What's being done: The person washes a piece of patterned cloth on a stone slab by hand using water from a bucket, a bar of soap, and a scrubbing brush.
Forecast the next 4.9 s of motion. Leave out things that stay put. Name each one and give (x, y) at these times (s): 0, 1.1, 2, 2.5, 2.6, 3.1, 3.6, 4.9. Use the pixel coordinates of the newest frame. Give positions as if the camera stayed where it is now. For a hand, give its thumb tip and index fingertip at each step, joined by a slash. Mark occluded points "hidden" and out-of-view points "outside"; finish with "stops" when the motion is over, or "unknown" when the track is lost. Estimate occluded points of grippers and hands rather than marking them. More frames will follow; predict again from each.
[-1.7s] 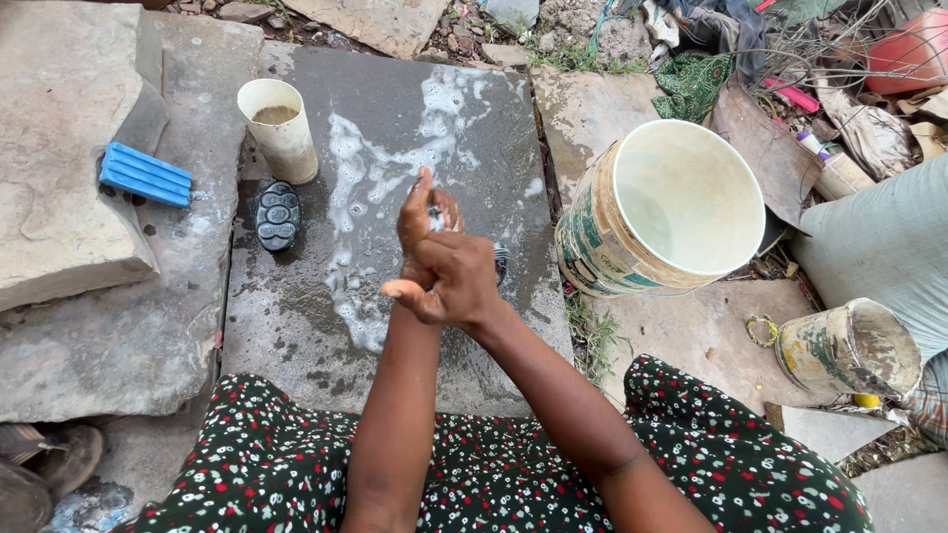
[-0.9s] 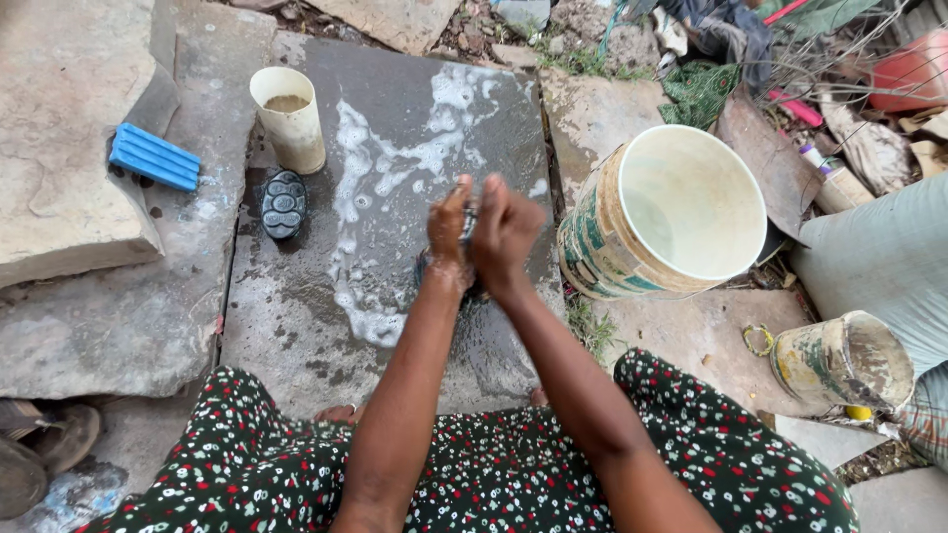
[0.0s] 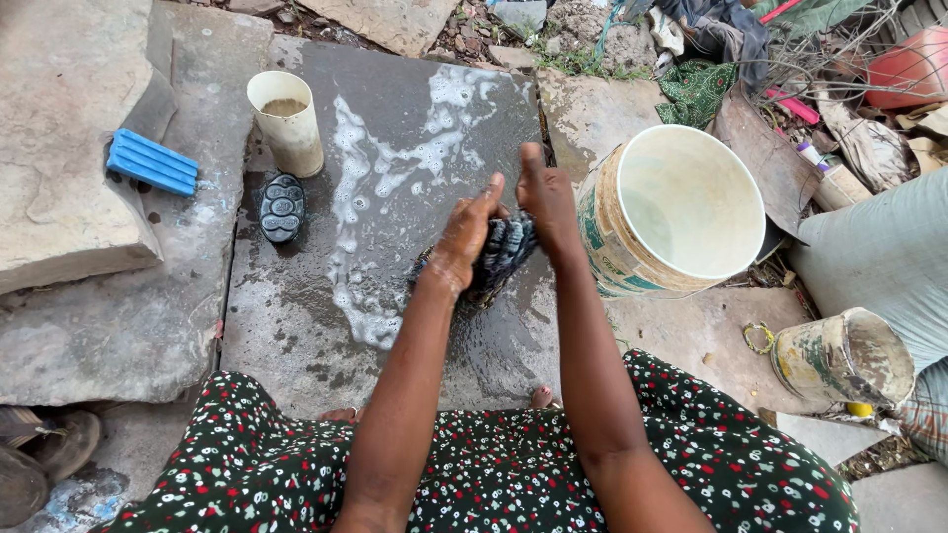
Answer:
dark patterned cloth: (499, 252) (515, 219) (496, 266) (461, 297) (457, 305) (470, 216) (481, 273) (479, 277)
left hand: (494, 181)/(501, 220) (471, 193)/(475, 181) (426, 176)/(443, 207) (464, 176)/(467, 203) (464, 180)/(463, 206) (479, 192)/(474, 182) (470, 168)/(484, 207) (521, 236)/(518, 229)
right hand: (529, 148)/(535, 199) (563, 158)/(573, 168) (406, 254)/(433, 269) (464, 208)/(466, 246) (441, 223)/(457, 259) (457, 227)/(465, 266) (482, 244)/(484, 199) (575, 154)/(562, 198)

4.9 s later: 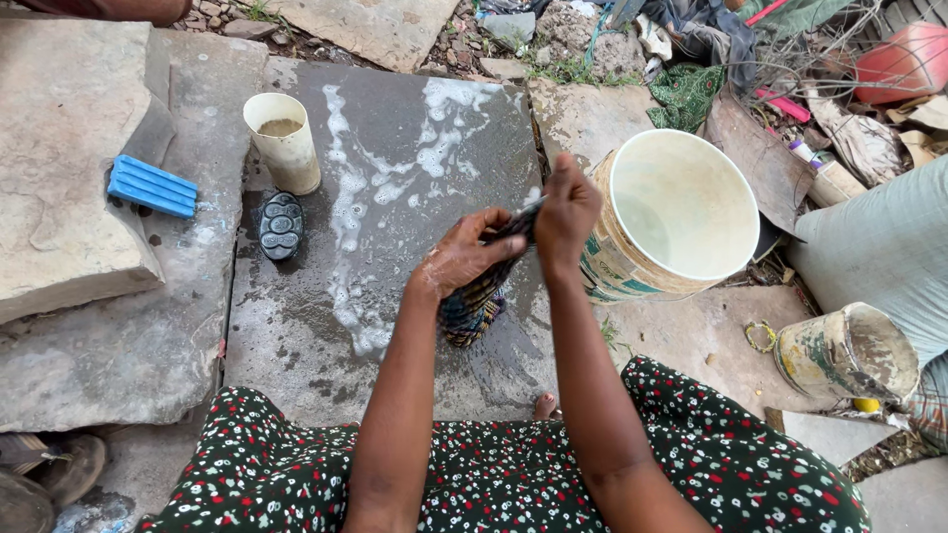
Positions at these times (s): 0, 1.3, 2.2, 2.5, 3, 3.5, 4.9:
dark patterned cloth: (477, 289) (497, 283) (490, 280) (536, 250) (481, 288) (460, 311) (447, 283)
left hand: (517, 246)/(514, 239) (488, 200)/(486, 248) (521, 225)/(506, 221) (516, 221)/(512, 232) (480, 202)/(473, 242) (457, 205)/(466, 228) (418, 182)/(449, 206)
right hand: (567, 163)/(556, 206) (513, 180)/(506, 219) (522, 214)/(525, 215) (595, 168)/(583, 178) (514, 188)/(499, 228) (460, 205)/(469, 239) (437, 243)/(448, 205)

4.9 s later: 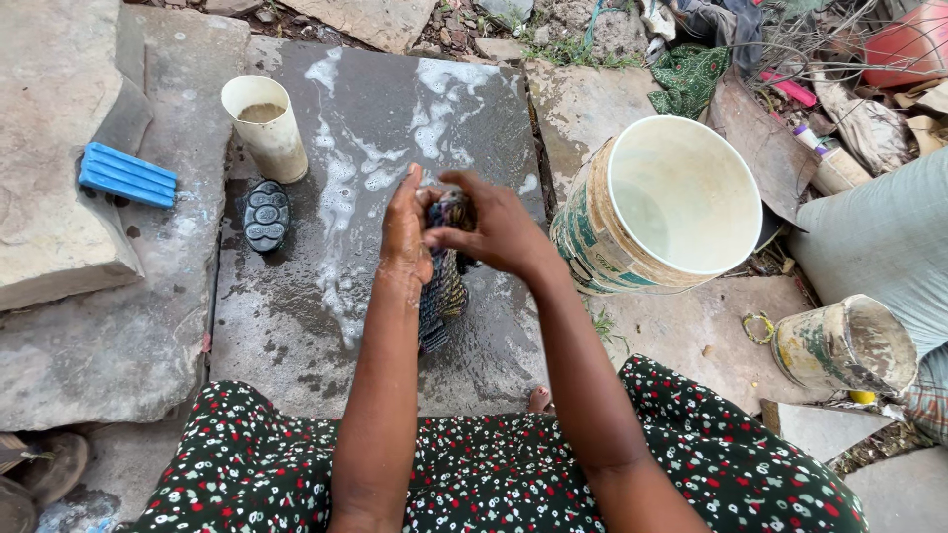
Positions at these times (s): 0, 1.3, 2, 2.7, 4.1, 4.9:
dark patterned cloth: (443, 274) (475, 288) (494, 264) (452, 276) (469, 319) (504, 259)
left hand: (414, 170)/(445, 195) (462, 189)/(461, 227) (429, 184)/(432, 211) (462, 193)/(455, 205) (476, 188)/(475, 218) (508, 187)/(503, 210)
right hand: (432, 233)/(444, 194) (484, 169)/(484, 202) (415, 234)/(428, 249) (457, 254)/(461, 214) (459, 230)/(465, 261) (533, 147)/(538, 192)

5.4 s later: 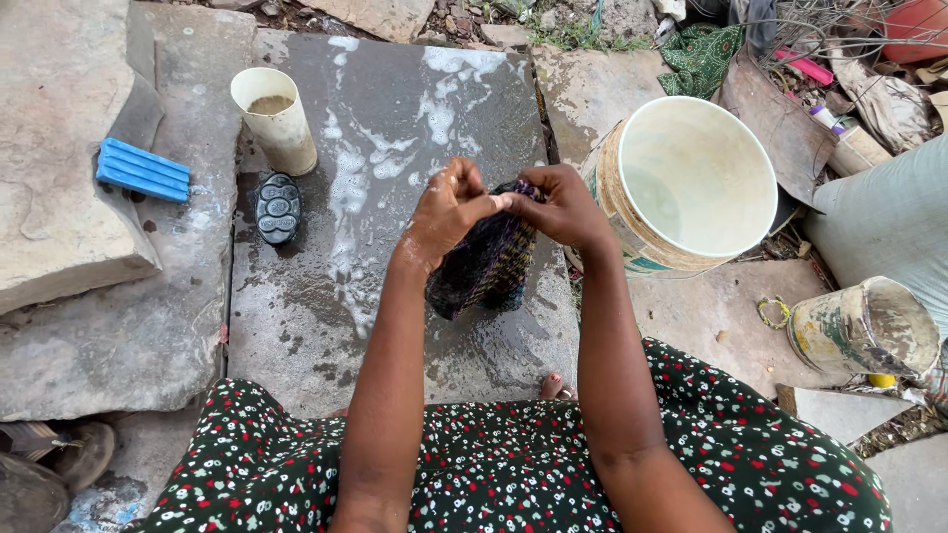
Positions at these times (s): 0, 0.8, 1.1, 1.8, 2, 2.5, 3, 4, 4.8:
dark patterned cloth: (489, 255) (480, 261) (454, 303) (469, 293) (484, 252) (496, 268) (475, 306) (495, 273) (469, 261)
left hand: (503, 201)/(481, 187) (475, 185)/(470, 212) (454, 196)/(456, 201) (461, 191)/(465, 208) (462, 172)/(462, 212) (532, 249)/(510, 209) (432, 176)/(457, 214) (430, 173)/(435, 202) (416, 160)/(455, 207)
right hand: (499, 202)/(519, 205) (501, 162)/(500, 208) (418, 229)/(446, 251) (467, 191)/(473, 220) (501, 152)/(508, 182) (577, 135)/(577, 182) (456, 189)/(455, 215) (416, 228)/(433, 254) (481, 151)/(480, 181)

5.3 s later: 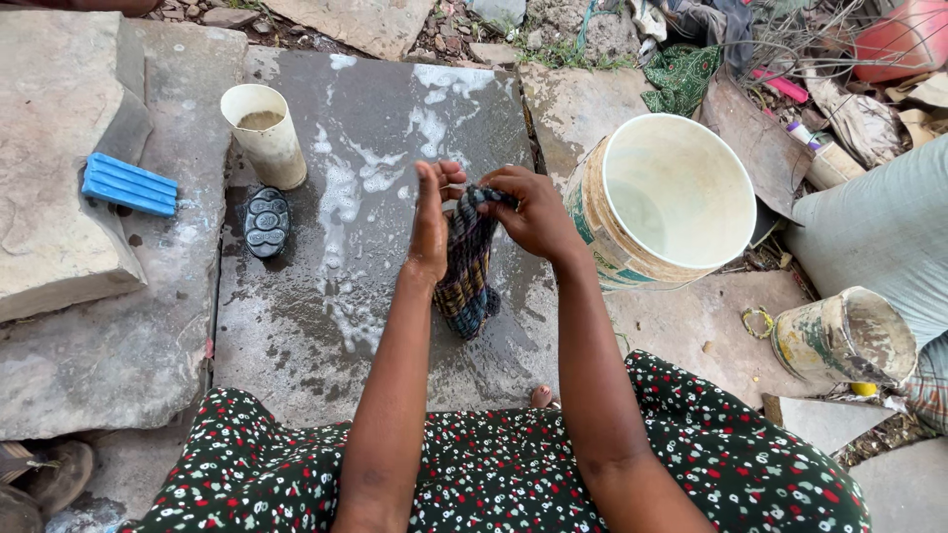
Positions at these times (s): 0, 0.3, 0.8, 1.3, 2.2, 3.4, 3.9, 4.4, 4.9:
dark patterned cloth: (467, 259) (486, 231) (496, 249) (502, 226) (483, 271) (486, 271) (493, 261) (435, 237) (437, 247)
left hand: (419, 173)/(456, 176) (483, 215)/(469, 210) (524, 233)/(509, 195) (468, 189)/(474, 191) (478, 204)/(487, 231) (472, 182)/(482, 215) (496, 179)/(475, 219) (440, 171)/(422, 150) (447, 206)/(435, 188)
right hand: (480, 210)/(483, 193) (539, 169)/(525, 141) (536, 198)/(510, 176) (584, 167)/(577, 163) (506, 180)/(500, 218) (518, 176)/(508, 220) (543, 155)/(532, 201) (485, 256)/(488, 224) (465, 234)/(460, 186)

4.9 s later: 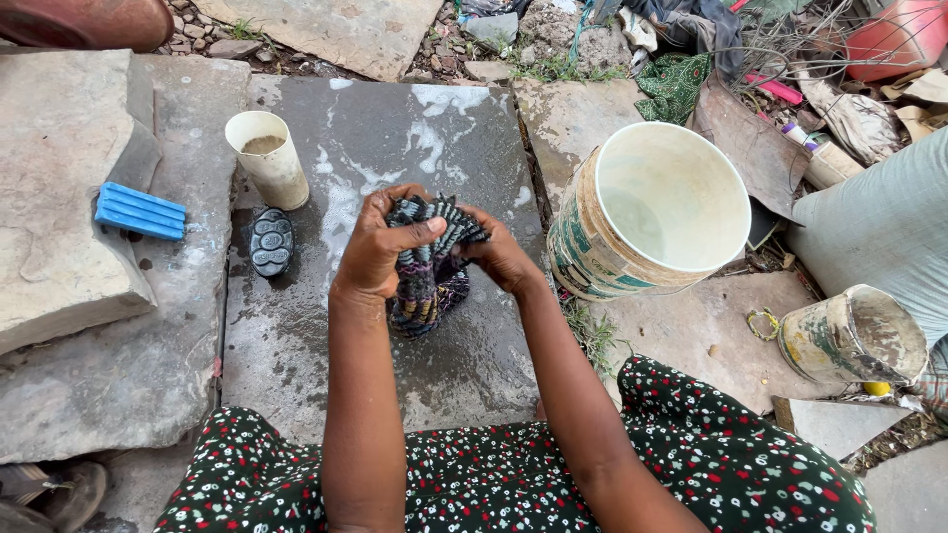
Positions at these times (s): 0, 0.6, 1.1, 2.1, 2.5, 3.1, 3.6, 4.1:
dark patterned cloth: (430, 266) (433, 268) (483, 247) (464, 274) (475, 261) (499, 175) (482, 238) (482, 224)
left hand: (435, 225)/(423, 209) (386, 176)/(361, 173) (504, 297)/(498, 249) (493, 215)/(490, 204) (450, 179)/(479, 179) (440, 184)/(452, 189) (509, 279)/(493, 191) (488, 234)/(459, 197)
right hand: (459, 253)/(453, 207) (531, 269)/(509, 253) (515, 182)/(503, 205) (504, 223)/(493, 219) (494, 213)/(495, 202) (549, 102)/(568, 31) (528, 205)/(502, 103) (544, 158)/(520, 151)

